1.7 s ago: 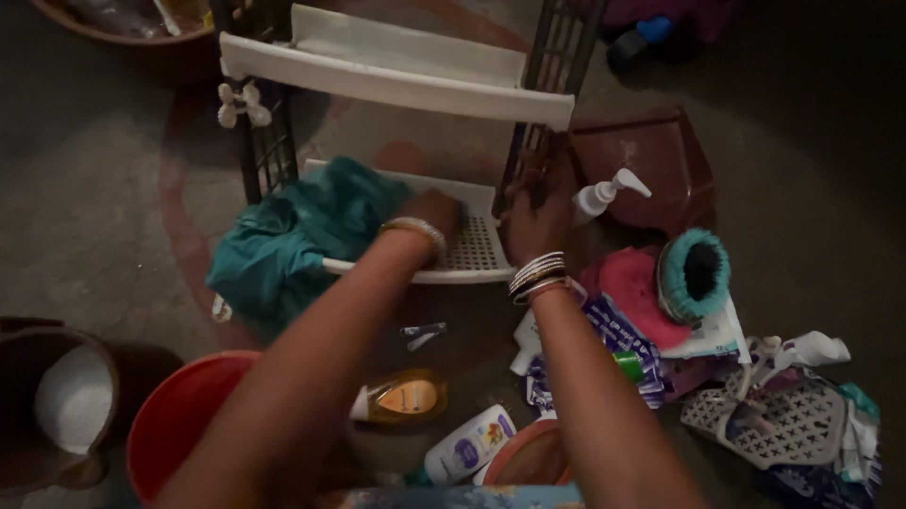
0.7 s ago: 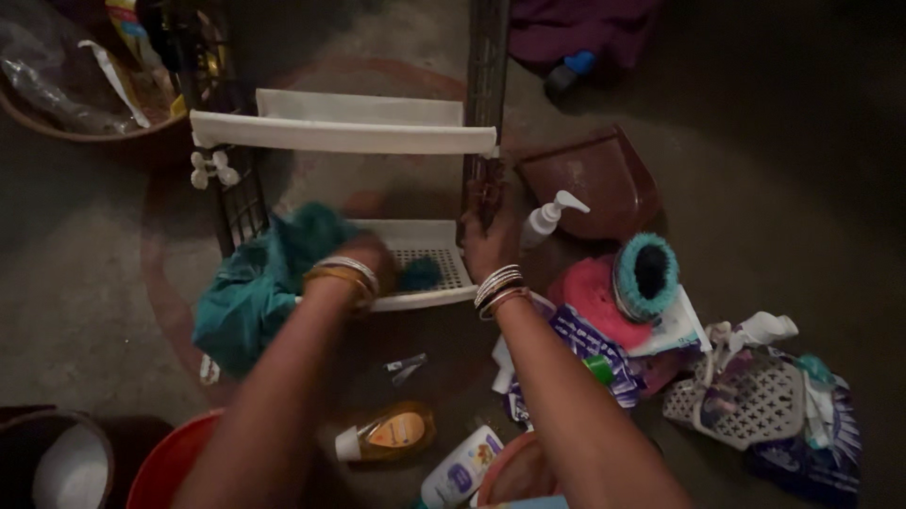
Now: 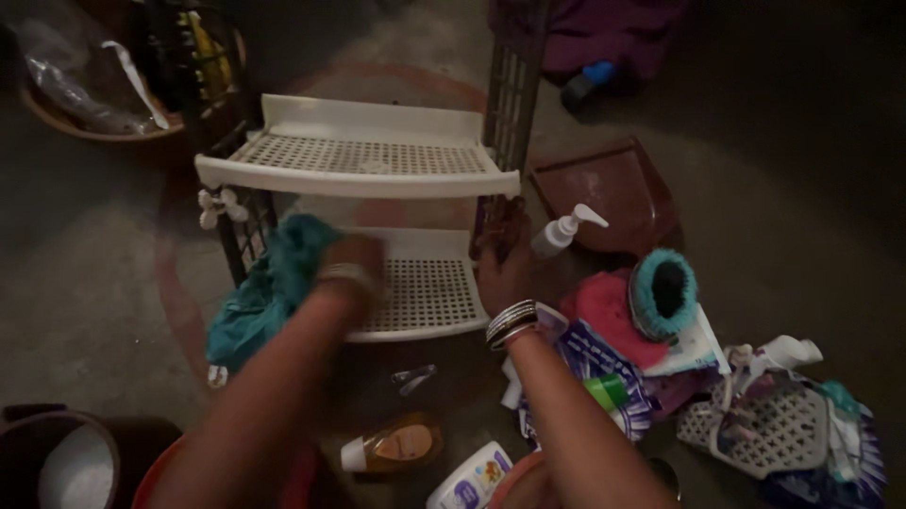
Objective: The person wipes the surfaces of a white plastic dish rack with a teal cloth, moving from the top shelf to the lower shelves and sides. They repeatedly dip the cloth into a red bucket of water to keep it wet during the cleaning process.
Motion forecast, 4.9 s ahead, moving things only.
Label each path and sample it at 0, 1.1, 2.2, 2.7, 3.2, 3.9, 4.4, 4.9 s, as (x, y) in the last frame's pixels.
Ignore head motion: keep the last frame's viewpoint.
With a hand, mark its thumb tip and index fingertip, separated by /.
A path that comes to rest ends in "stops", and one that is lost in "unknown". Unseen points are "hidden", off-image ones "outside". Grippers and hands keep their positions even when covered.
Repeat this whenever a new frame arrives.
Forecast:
teal cloth: (272, 286) (287, 301) (299, 331) (266, 356) (253, 353) (240, 357) (248, 356) (259, 357)
white plastic tiered rack: (371, 158) (361, 166) (341, 206) (351, 224) (337, 226) (333, 231) (305, 240) (305, 240)
left hand: (391, 284)/(377, 270) (421, 269)/(420, 266) (465, 304)/(457, 295) (451, 282)/(444, 272) (415, 314)/(409, 299) (398, 303)/(397, 285) (396, 333)/(390, 309) (366, 447)/(368, 419)
right hand: (489, 233)/(511, 202) (488, 238)/(498, 216) (470, 265)/(492, 231) (471, 286)/(479, 265) (459, 285)/(471, 271) (451, 286)/(465, 266) (403, 325)/(420, 313) (255, 460)/(282, 432)

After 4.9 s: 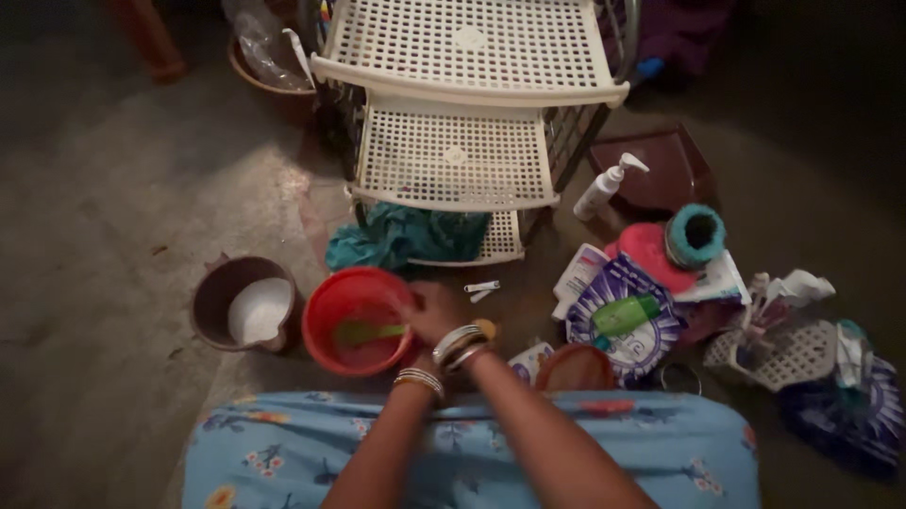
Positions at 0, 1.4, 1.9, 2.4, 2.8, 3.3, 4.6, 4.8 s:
teal cloth: (396, 238) (392, 240) (400, 274) (421, 297) (426, 305) (431, 315) (409, 302) (409, 302)
small red bucket: (360, 322) (496, 293) (486, 305) (495, 304) (506, 303) (533, 307) (335, 290) (323, 295)
left hand: (449, 326)/(450, 310) (469, 301)/(472, 287) (499, 346)/(495, 343) (473, 301)/(484, 305) (500, 279)/(509, 275) (430, 312)/(450, 300) (254, 309)/(267, 301) (229, 325)/(258, 307)
right hand: (391, 302)/(403, 294) (519, 281)/(527, 263) (506, 298)/(518, 278) (532, 303)/(540, 281) (547, 298)/(541, 279) (574, 312)/(583, 295) (381, 287)/(381, 281) (366, 286)/(368, 275)

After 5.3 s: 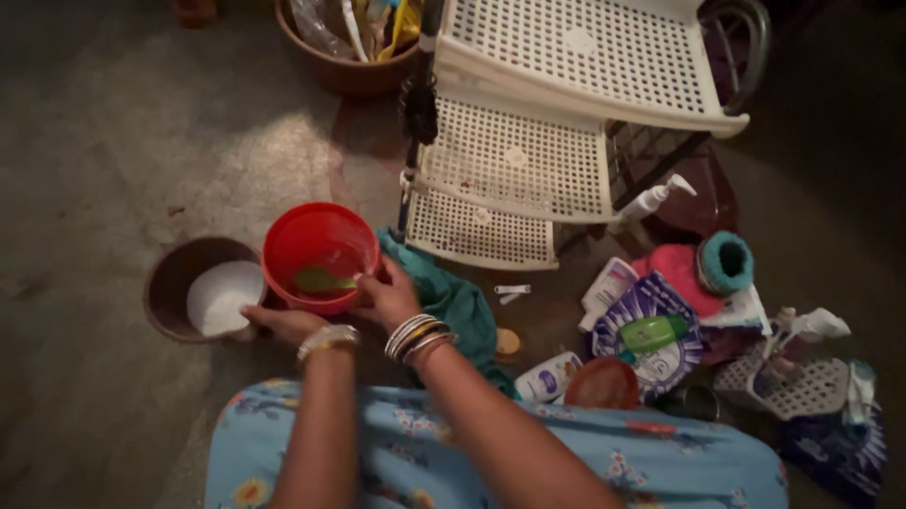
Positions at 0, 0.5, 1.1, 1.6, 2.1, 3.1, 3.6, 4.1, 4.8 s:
teal cloth: (450, 308) (429, 310) (465, 326) (462, 317) (460, 319) (452, 277) (464, 298) (458, 296) (442, 292)
white plastic tiered rack: (515, 156) (515, 156) (515, 156) (523, 156) (527, 148) (518, 163) (519, 180) (520, 179) (514, 190)
small red bucket: (321, 257) (313, 241) stops
left hand: (242, 310)/(258, 288) (391, 309)/(384, 308) (429, 296)/(417, 286) (414, 284)/(422, 273) (416, 327)/(408, 327) (496, 233)/(490, 216) (481, 247)/(475, 230) (466, 254)/(467, 232) (514, 284)/(513, 281)
right hand: (360, 275)/(364, 255) (444, 318)/(451, 289) (507, 325)/(500, 316) (515, 201)/(502, 193) (505, 208)/(490, 202) (536, 274)/(540, 256) (527, 283)/(527, 272) (514, 281)/(531, 252) (515, 287)/(528, 256)

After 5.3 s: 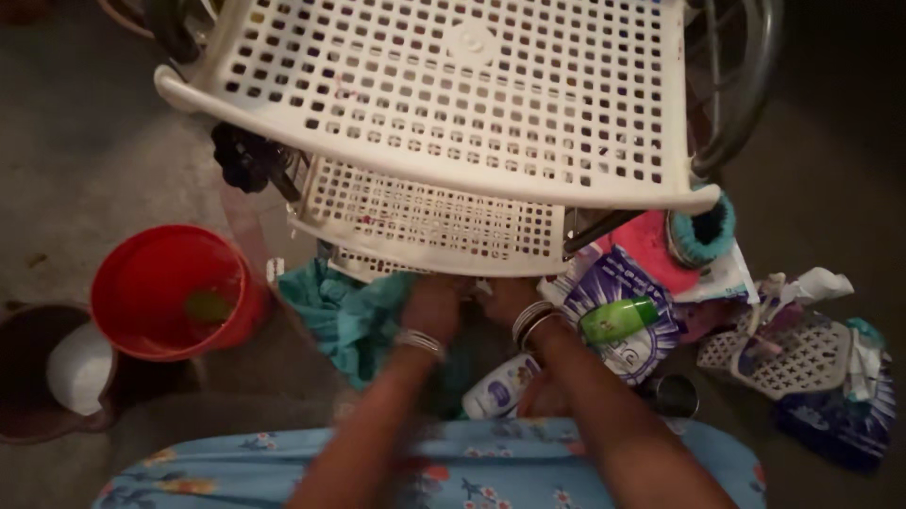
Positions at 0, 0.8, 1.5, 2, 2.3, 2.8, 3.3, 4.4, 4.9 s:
teal cloth: (361, 322) (348, 324) (340, 320) (339, 325) (334, 326) (344, 327) (349, 325) (347, 314) (358, 332)
white plastic tiered rack: (439, 187) (417, 193) (420, 193) (411, 194) (408, 195) (408, 190) (411, 183) (418, 166) (413, 172)
left hand: (454, 286)/(453, 273) (436, 265)/(434, 250) (460, 256)/(456, 240) (465, 256)/(462, 237) (463, 241)/(458, 220) (478, 261)/(475, 236) (470, 259)/(462, 239) (444, 280)/(447, 269) (464, 285)/(468, 271)
right hand: (470, 291)/(475, 257) (488, 305)/(487, 293) (491, 305)/(489, 293) (492, 305)/(493, 293) (492, 306)/(494, 290) (496, 302)/(497, 288) (493, 301)/(500, 290) (491, 299)/(493, 275) (490, 298)/(494, 275)

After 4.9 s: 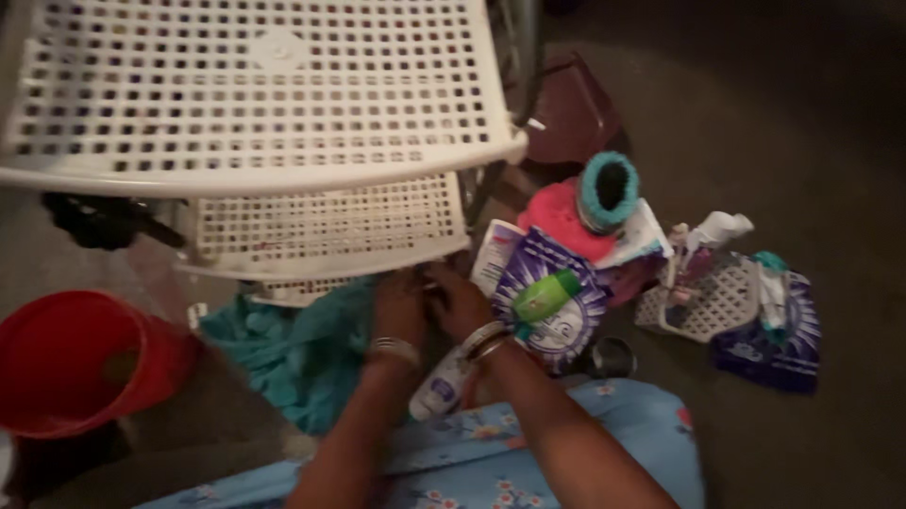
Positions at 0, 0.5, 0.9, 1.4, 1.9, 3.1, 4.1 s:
teal cloth: (304, 353) (264, 344) (263, 339) (275, 325) (279, 332) (318, 311) (291, 340)
white plastic tiered rack: (326, 184) (338, 188) (338, 193) (354, 137) (362, 137) (344, 127) (333, 186)
left hand: (406, 287)/(408, 273) (347, 298)/(344, 285) (356, 274)/(353, 259) (363, 293)/(377, 279) (397, 290)/(396, 282) (311, 220)/(293, 201) (387, 246)/(381, 237)
right hand: (430, 295)/(430, 272) (436, 294)/(435, 277) (442, 288)/(437, 271) (457, 261)/(476, 232) (468, 201)/(477, 192) (460, 199)/(479, 178) (441, 231)/(458, 225)

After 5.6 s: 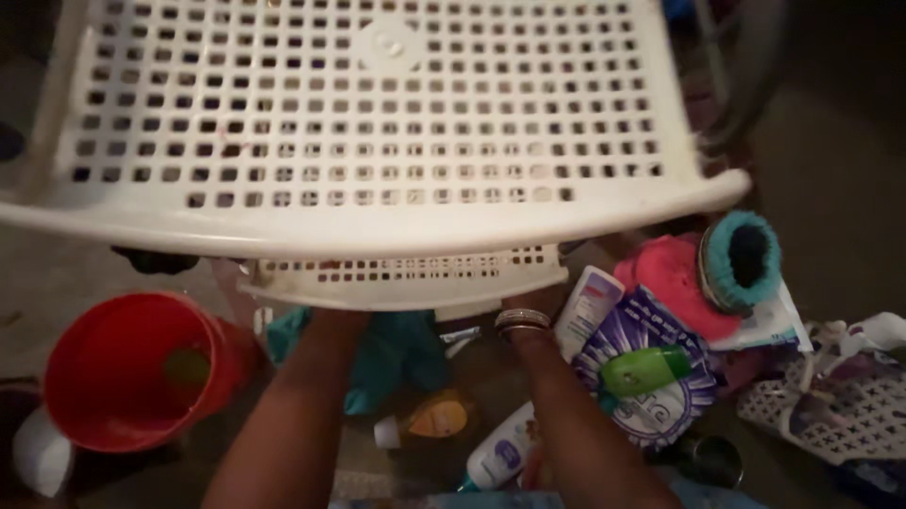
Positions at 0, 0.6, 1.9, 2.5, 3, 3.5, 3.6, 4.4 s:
teal cloth: (371, 353) (362, 351) (322, 351) (322, 354) (320, 364) (314, 359) stops
white plastic tiered rack: (408, 209) (399, 208) (402, 202) (402, 201) (390, 214) (391, 226) (394, 223) (396, 216)
left hand: (373, 248)/(369, 227) (461, 313)/(457, 310) (405, 315)/(401, 303) (410, 312)/(409, 315) (434, 297)/(431, 278) (405, 243)/(400, 224) (432, 242)/(426, 223) (403, 302)/(409, 283)
right hand: (507, 252)/(516, 250) (499, 250)/(511, 246) (445, 327)/(451, 298) (448, 320)/(456, 305) (462, 321)/(457, 303) (463, 330)/(460, 305) (471, 337)/(461, 301) (452, 326)/(491, 284)

